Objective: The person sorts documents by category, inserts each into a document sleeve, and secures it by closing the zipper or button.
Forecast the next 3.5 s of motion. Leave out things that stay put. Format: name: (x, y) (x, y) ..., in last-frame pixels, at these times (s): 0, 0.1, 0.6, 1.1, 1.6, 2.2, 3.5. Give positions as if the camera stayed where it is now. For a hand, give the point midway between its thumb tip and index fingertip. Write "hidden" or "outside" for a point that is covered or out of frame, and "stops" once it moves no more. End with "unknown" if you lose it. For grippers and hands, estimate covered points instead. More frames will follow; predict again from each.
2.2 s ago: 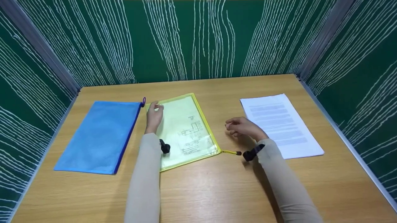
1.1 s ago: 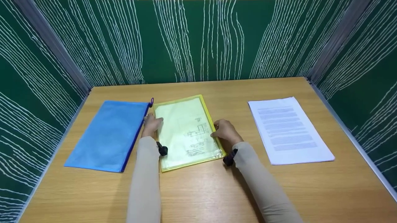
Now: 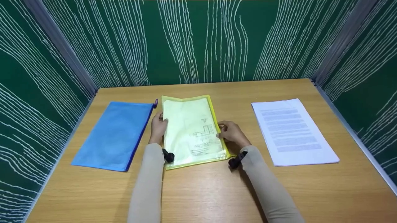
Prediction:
yellow zip document sleeve: (192, 131) (194, 131) (204, 129) (216, 128) (226, 129) (229, 132) (230, 132)
left hand: (173, 113) (175, 113) (185, 111) (196, 111) (205, 113) (208, 116) (185, 109)
right hand: (224, 128) (226, 128) (237, 127) (251, 128) (260, 130) (264, 132) (280, 116)

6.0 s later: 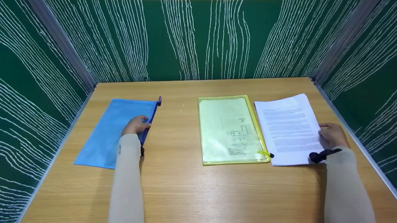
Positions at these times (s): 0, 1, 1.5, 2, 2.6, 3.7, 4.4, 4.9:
blue zip document sleeve: (119, 132) (137, 134) (149, 133) (151, 132) (158, 134) (168, 134) stops
stack of printed white papers: (290, 130) (293, 123) (287, 118) (275, 115) (255, 116) (226, 124) (223, 124) (221, 126)
left hand: (157, 120) (173, 118) (182, 117) (184, 116) (187, 114) (196, 114) stops
right hand: (329, 129) (330, 122) (321, 119) (307, 116) (286, 115) (258, 120) (256, 119) (254, 120)

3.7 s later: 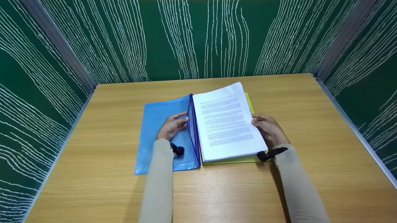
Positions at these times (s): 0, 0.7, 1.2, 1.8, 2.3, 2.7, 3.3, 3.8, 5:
stack of printed white papers: (226, 123) (223, 123) (221, 125) (218, 126) (213, 127) (213, 128) (210, 129) (208, 129) (206, 129)
right hand: (259, 118) (256, 117) (255, 118) (250, 119) (245, 121) (244, 122) (239, 123) (236, 123) (227, 123)

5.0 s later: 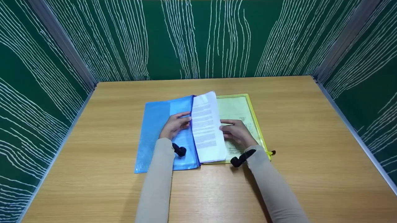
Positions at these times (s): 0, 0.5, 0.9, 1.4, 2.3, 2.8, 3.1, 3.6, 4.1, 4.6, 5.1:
stack of printed white papers: (206, 129) (205, 129) (203, 129) (203, 129) (202, 128) (201, 130) (199, 130) (198, 131) (197, 131) (197, 131) hidden
right hand: (228, 123) (224, 123) (221, 124) (219, 125) (217, 126) (212, 127) (210, 127) (207, 127) (205, 127) stops

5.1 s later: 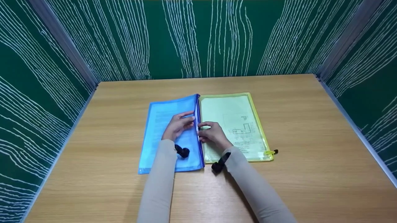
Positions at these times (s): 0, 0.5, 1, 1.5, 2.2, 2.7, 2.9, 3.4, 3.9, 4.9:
right hand: (205, 129) (204, 130) (207, 130) (209, 125) (215, 105) (212, 99) (211, 97) (207, 99) (208, 99) (214, 100)

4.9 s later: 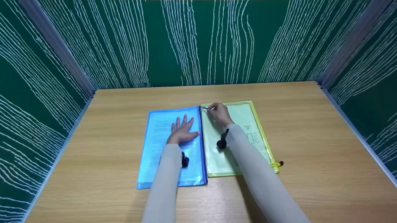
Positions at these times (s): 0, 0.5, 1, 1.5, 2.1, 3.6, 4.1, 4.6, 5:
right hand: (216, 109) (218, 113) (216, 117) (218, 118) (219, 121) (221, 129) (221, 131) (221, 134) (222, 137)

